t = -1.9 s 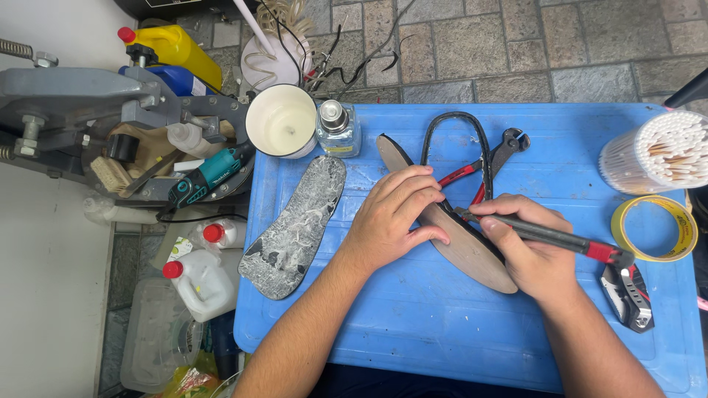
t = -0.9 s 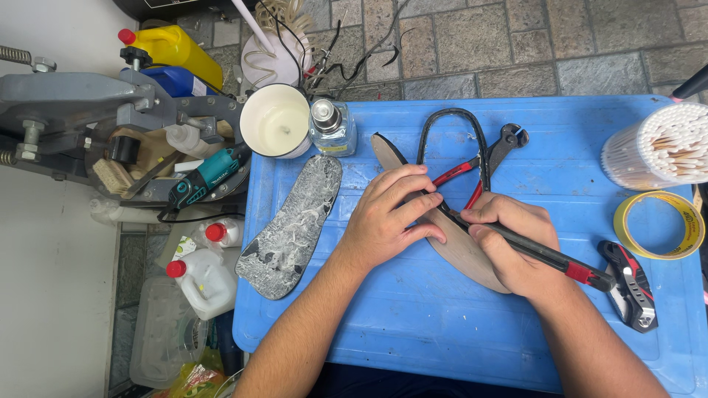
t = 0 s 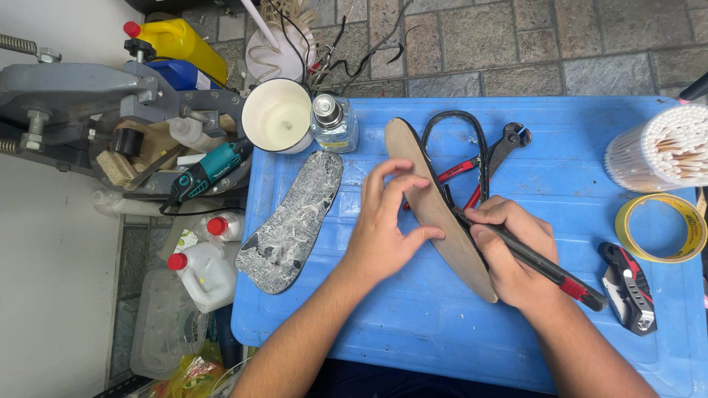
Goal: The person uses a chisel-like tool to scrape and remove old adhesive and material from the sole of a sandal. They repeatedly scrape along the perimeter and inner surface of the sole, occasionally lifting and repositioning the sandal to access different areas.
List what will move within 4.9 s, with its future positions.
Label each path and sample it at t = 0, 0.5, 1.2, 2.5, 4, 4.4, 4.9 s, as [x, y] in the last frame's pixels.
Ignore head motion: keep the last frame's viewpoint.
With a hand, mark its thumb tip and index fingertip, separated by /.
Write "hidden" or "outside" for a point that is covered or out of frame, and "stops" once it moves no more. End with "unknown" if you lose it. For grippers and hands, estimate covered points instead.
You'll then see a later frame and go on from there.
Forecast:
black and red long craft knife: [530, 258] [498, 282] [515, 278] [525, 300] [532, 257] [524, 248] [521, 263]
left hand: [446, 236]/[425, 178] [443, 176]/[414, 140] [451, 175]/[428, 133] [450, 174]/[429, 134] [452, 170]/[430, 133] [455, 173]/[429, 132] [458, 173]/[432, 132]
right hand: [480, 228]/[475, 219] [456, 236]/[460, 236] [470, 239]/[474, 238] [481, 263]/[482, 262] [485, 227]/[479, 217] [477, 221]/[473, 214] [476, 230]/[480, 228]

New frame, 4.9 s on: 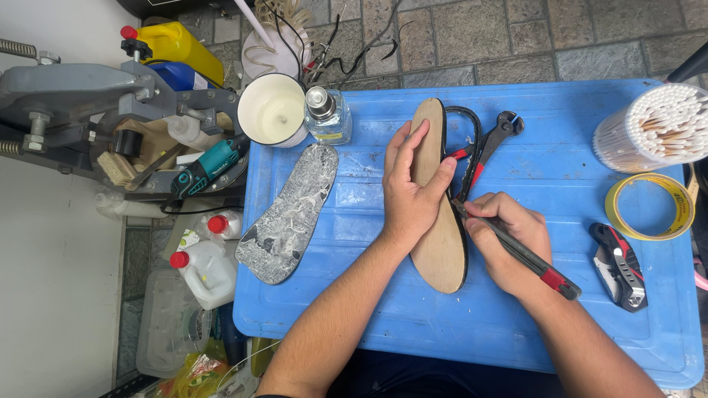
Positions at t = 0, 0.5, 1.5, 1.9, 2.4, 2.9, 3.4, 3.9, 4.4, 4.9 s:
black and red long craft knife: [517, 250] [519, 267] [524, 293] [546, 296] [520, 238] [516, 244] [517, 249] [522, 269] [523, 289] [545, 301]
right hand: [471, 219]/[475, 217] [475, 234]/[479, 232] [484, 256]/[483, 254] [505, 255]/[506, 247] [478, 214]/[473, 205] [473, 217]/[471, 207] [474, 222]/[475, 216] [480, 239]/[483, 233] [483, 257]/[488, 255] [497, 268]/[494, 260]

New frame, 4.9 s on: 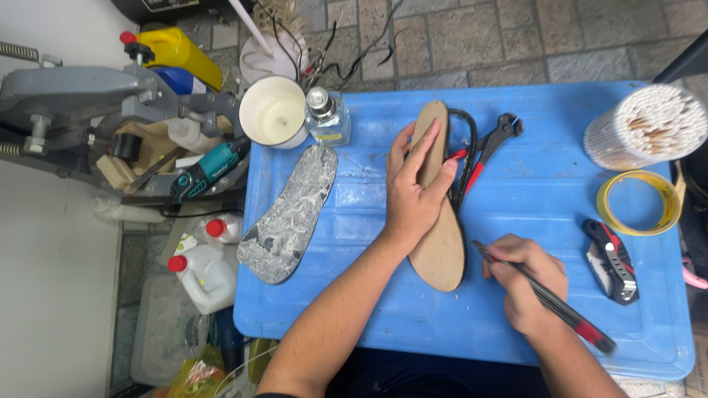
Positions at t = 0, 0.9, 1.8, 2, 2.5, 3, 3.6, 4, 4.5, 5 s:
tan sandal sole with loose black trim: [434, 199] [434, 197] [433, 199] [433, 198] [434, 198] [428, 198] [413, 189] [405, 185] [419, 186] [423, 189]
black and red long craft knife: [544, 296] [520, 239] [526, 262] [528, 272] [535, 284] [546, 266] [521, 230] [495, 266] [502, 253] [512, 251]
left hand: [455, 163]/[437, 122] [456, 166]/[436, 127] [462, 169]/[441, 131] [463, 170]/[442, 133] [461, 170]/[440, 133] [442, 165]/[422, 128] [410, 152]/[396, 121] [392, 149]/[380, 120] [432, 170]/[405, 124] [437, 164]/[404, 124]
right hand: [497, 264]/[494, 256] [476, 212]/[474, 205] [480, 237]/[476, 234] [483, 245]/[479, 245] [491, 254]/[486, 256] [510, 232]/[497, 222] [456, 219]/[484, 200] [438, 249]/[465, 239] [450, 234]/[474, 224] [462, 224]/[484, 221]

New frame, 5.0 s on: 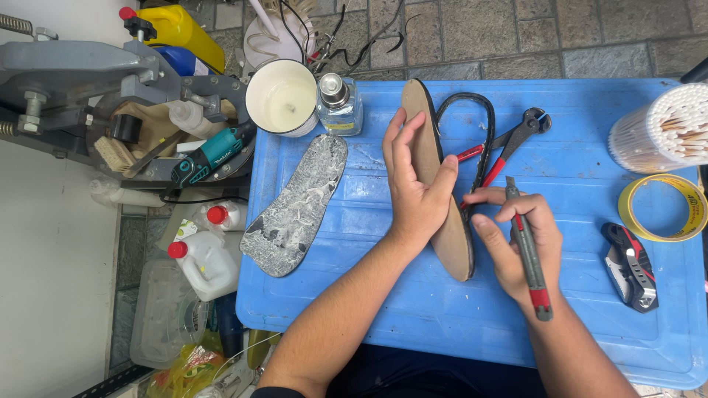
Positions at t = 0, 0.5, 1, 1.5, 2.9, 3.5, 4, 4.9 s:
black and red long craft knife: [528, 250] [531, 226] [558, 234] [555, 235] [556, 262] [561, 270] [562, 281] [550, 244]
left hand: [453, 158]/[420, 114] [469, 173]/[457, 181] [474, 168]/[464, 173] [470, 161]/[462, 167] [477, 164]/[459, 174] [477, 165]/[459, 176] [478, 166]/[459, 177] [469, 163]/[463, 165]
right hand: [476, 220]/[500, 217] [480, 202]/[507, 195] [511, 212]/[506, 196] [494, 214]/[494, 199] [503, 236]/[501, 227] [506, 243]/[505, 236] [508, 251]/[507, 246] [498, 219]/[495, 206]

